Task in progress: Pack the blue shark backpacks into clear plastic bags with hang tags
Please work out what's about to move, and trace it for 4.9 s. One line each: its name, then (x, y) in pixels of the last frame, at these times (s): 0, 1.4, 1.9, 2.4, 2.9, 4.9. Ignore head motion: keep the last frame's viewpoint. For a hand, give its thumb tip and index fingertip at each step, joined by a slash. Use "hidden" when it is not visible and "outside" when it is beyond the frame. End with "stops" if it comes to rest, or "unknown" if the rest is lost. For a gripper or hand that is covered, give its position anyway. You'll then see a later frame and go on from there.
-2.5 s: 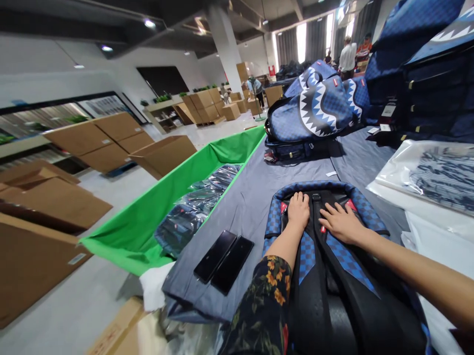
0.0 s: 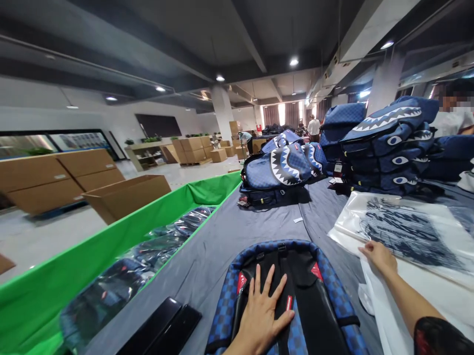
clear plastic bag: hidden (392, 226) (394, 274) (362, 261) (302, 248) outside
right hand: (362, 245)/(365, 249) (379, 215)/(376, 226) (344, 199)/(349, 207) (370, 283)/(366, 277) (349, 253)/(359, 250) unknown

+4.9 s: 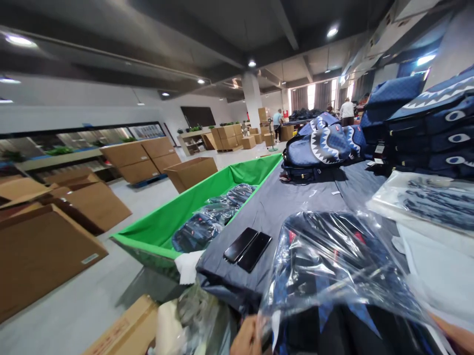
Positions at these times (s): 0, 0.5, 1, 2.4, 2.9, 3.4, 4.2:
blue checkered shark backpack: (337, 296) (337, 296) (339, 268) (327, 239) stops
clear plastic bag: (337, 271) (337, 264) (338, 258) (335, 258) (338, 258) (334, 262) (334, 261)
dark hang tag with barcode label: hidden hidden hidden (392, 349) outside outside hidden

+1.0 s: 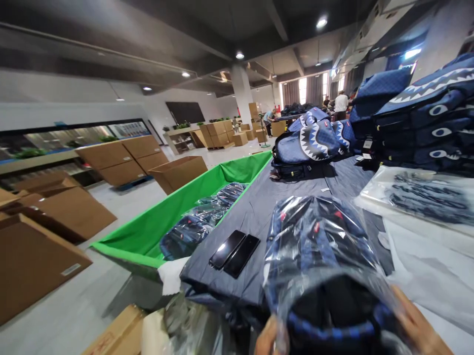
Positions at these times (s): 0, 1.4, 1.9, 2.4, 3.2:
blue checkered shark backpack: (326, 271) (315, 239) stops
dark hang tag with barcode label: hidden (378, 349) outside outside hidden
left hand: (275, 307)/(274, 307) (371, 320)/(362, 308) (377, 325)/(369, 323) (377, 335)/(365, 336) outside

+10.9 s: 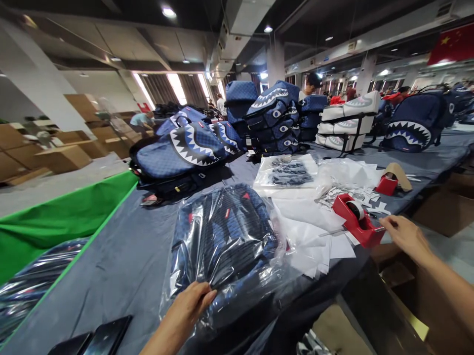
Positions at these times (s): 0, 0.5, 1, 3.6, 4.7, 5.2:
blue checkered shark backpack: (221, 242) (221, 242) (221, 242) (221, 242) (221, 242) (212, 231)
clear plastic bag: (226, 256) (237, 252) (234, 248) (233, 245) (232, 245) (219, 237)
left hand: (218, 290)/(205, 309) (217, 290)/(212, 306) (219, 289)/(213, 302) (193, 304)/(190, 311) (171, 280)/(169, 275) (195, 264)/(190, 243)
right hand: (382, 221)/(385, 231) (294, 269)/(306, 277) (255, 270)/(252, 254) (218, 291)/(238, 289) unknown

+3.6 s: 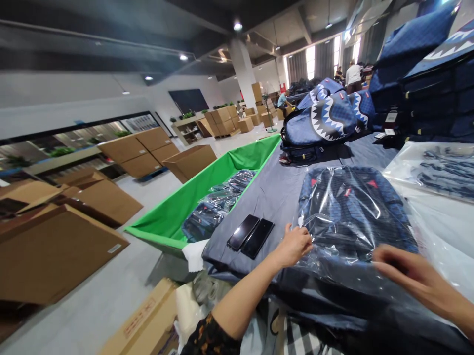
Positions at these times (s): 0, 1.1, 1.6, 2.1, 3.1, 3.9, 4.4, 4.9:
blue checkered shark backpack: (352, 215) (352, 215) (335, 204) (240, 164) (208, 201) stops
clear plastic bag: (352, 227) (353, 227) (335, 211) (244, 173) (210, 203) stops
blue checkered shark backpack: (318, 123) (318, 123) (318, 123) (318, 123) hidden (354, 199) (390, 211) (435, 190)
left hand: (312, 247)/(309, 250) (303, 221)/(299, 217) (321, 221)/(314, 203) (203, 207)/(203, 198) unknown

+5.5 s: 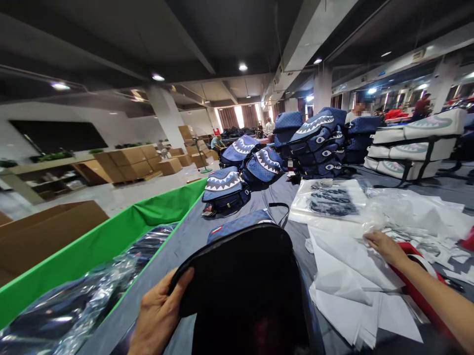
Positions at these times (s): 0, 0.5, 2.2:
blue checkered shark backpack: (248, 281) (242, 300) (252, 274)
small white desiccant packet: (367, 235) (241, 292) hidden
left hand: (196, 269)/(197, 267) (195, 251)/(201, 249) (271, 249)/(287, 253)
right hand: (368, 238)/(364, 240) (274, 319)/(261, 307) (358, 254)/(348, 250)

